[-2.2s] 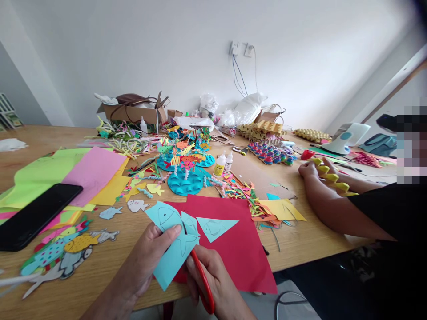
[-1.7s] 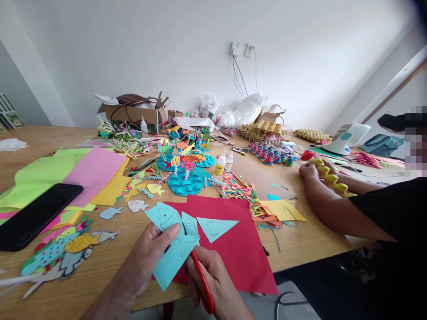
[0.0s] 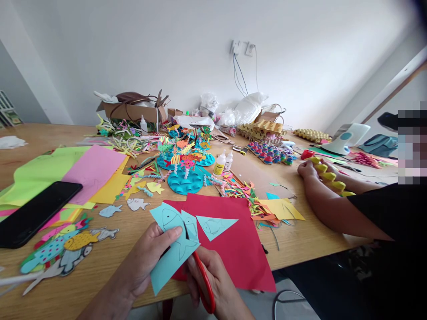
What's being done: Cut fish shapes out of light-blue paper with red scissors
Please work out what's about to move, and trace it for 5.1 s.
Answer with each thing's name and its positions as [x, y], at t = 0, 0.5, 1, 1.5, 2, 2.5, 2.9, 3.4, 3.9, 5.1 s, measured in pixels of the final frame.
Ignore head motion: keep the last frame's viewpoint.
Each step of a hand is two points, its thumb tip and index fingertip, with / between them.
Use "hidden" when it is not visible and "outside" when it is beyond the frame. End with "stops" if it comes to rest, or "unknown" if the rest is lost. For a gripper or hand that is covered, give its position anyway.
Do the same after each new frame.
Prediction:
light-blue paper with a large fish outline: [172, 245] [172, 246] [169, 249] [170, 251] [169, 253] [170, 252] [169, 254] [167, 255] [166, 258] [165, 260]
left hand: [186, 227]/[182, 238] [184, 224]/[181, 235] [185, 226]/[174, 241] [185, 229]/[175, 244] [185, 231]/[180, 242] [182, 226]/[173, 243] [184, 228]/[175, 247] [181, 229]/[174, 243] [179, 233]/[171, 243] [185, 233]/[180, 245]
right hand: [188, 250]/[188, 279] [188, 252]/[190, 279] [186, 254]/[190, 284] [186, 251]/[189, 281] [186, 254]/[192, 283] [185, 255]/[193, 283] [186, 255]/[192, 284] [184, 257]/[194, 284] stops

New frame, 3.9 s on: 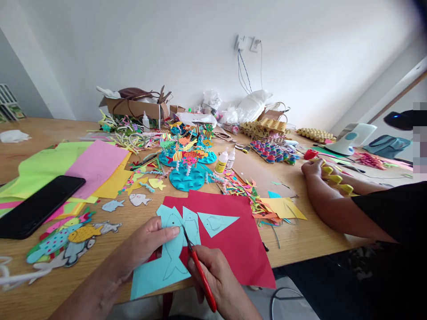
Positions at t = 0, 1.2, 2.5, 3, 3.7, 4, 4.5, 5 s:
light-blue paper with a large fish outline: [167, 252] [167, 254] [168, 256] [167, 256] [167, 257] [168, 261] [167, 262] [167, 265]
left hand: [181, 228]/[173, 238] [187, 228]/[181, 241] [188, 233]/[181, 247] [184, 226]/[180, 239] [185, 229]/[183, 240] [190, 233]/[186, 246] [189, 233]/[185, 245] [186, 234]/[183, 247]

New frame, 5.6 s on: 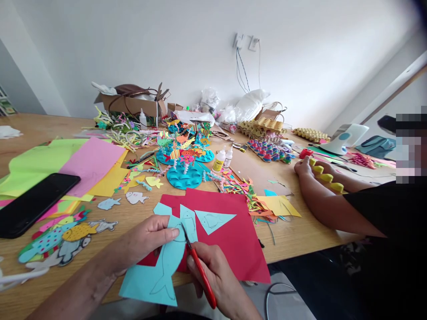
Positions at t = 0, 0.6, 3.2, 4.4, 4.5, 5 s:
light-blue paper with a large fish outline: [164, 262] [163, 266] [135, 224] [140, 225] [140, 225] [143, 222]
red-handled scissors: [196, 259] [195, 259] [178, 246] [185, 250] stops
left hand: [183, 230]/[179, 243] [184, 235]/[177, 248] [165, 205]/[173, 209] [171, 211]/[172, 209] [171, 211]/[172, 209] [171, 215]/[172, 214]
right hand: [186, 250]/[197, 275] [184, 253]/[196, 273] [169, 233]/[169, 262] [177, 240]/[178, 266] [177, 240]/[178, 266] [179, 241]/[181, 265]

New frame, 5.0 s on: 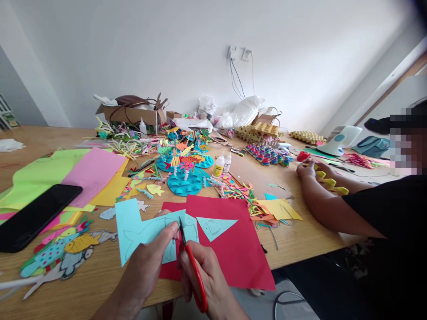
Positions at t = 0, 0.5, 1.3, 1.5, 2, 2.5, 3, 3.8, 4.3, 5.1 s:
light-blue paper with a large fish outline: [145, 231] [147, 230] [150, 227] [150, 226] [151, 223] [155, 216] [157, 214] [160, 215] [160, 212] [163, 212]
red-handled scissors: [190, 259] [192, 259] [195, 263] stops
right hand: [182, 249]/[185, 274] [182, 249]/[189, 277] [185, 253]/[190, 282] [186, 254]/[191, 282] [185, 255]/[199, 285] [186, 253]/[195, 281] [187, 256]/[189, 283] [186, 254]/[196, 283] stops

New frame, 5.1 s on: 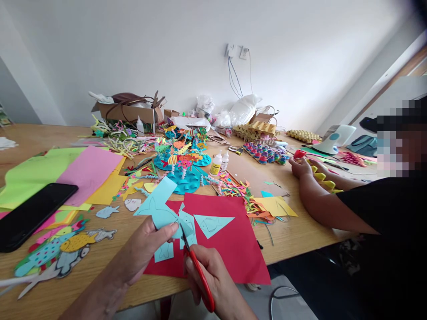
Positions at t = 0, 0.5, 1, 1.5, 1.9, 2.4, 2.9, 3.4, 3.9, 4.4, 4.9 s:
light-blue paper with a large fish outline: [160, 210] [163, 209] [163, 209] [166, 210] [166, 211] [169, 213] stops
left hand: [180, 223]/[174, 232] [182, 226]/[178, 233] [181, 220]/[173, 234] [183, 221]/[170, 239] [183, 223]/[170, 239] [184, 226]/[173, 241] [185, 226]/[174, 242] [184, 227]/[173, 241] [183, 231]/[177, 242] [183, 231]/[176, 246] [181, 226]/[167, 241]

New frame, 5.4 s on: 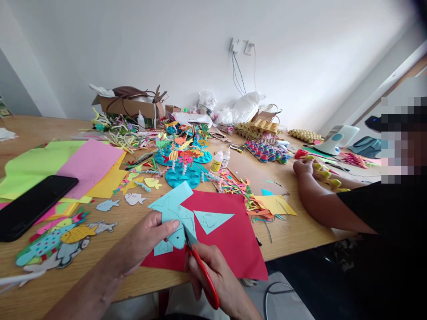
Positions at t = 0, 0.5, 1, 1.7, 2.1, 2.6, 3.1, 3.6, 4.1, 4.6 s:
left hand: [181, 221]/[168, 234] [184, 220]/[164, 232] [184, 220]/[178, 230] [185, 219]/[180, 229] [187, 223]/[178, 231] [190, 224]/[187, 236] [189, 228]/[173, 238] [184, 225]/[167, 235] [187, 225]/[171, 235] [185, 221]/[179, 233]
right hand: [188, 251]/[195, 278] [194, 253]/[186, 278] [189, 253]/[192, 279] [189, 250]/[195, 277] [190, 244]/[192, 275] [189, 245]/[193, 277] [188, 249]/[193, 282] [189, 247]/[197, 278] [188, 248]/[196, 278] [187, 247]/[194, 273]

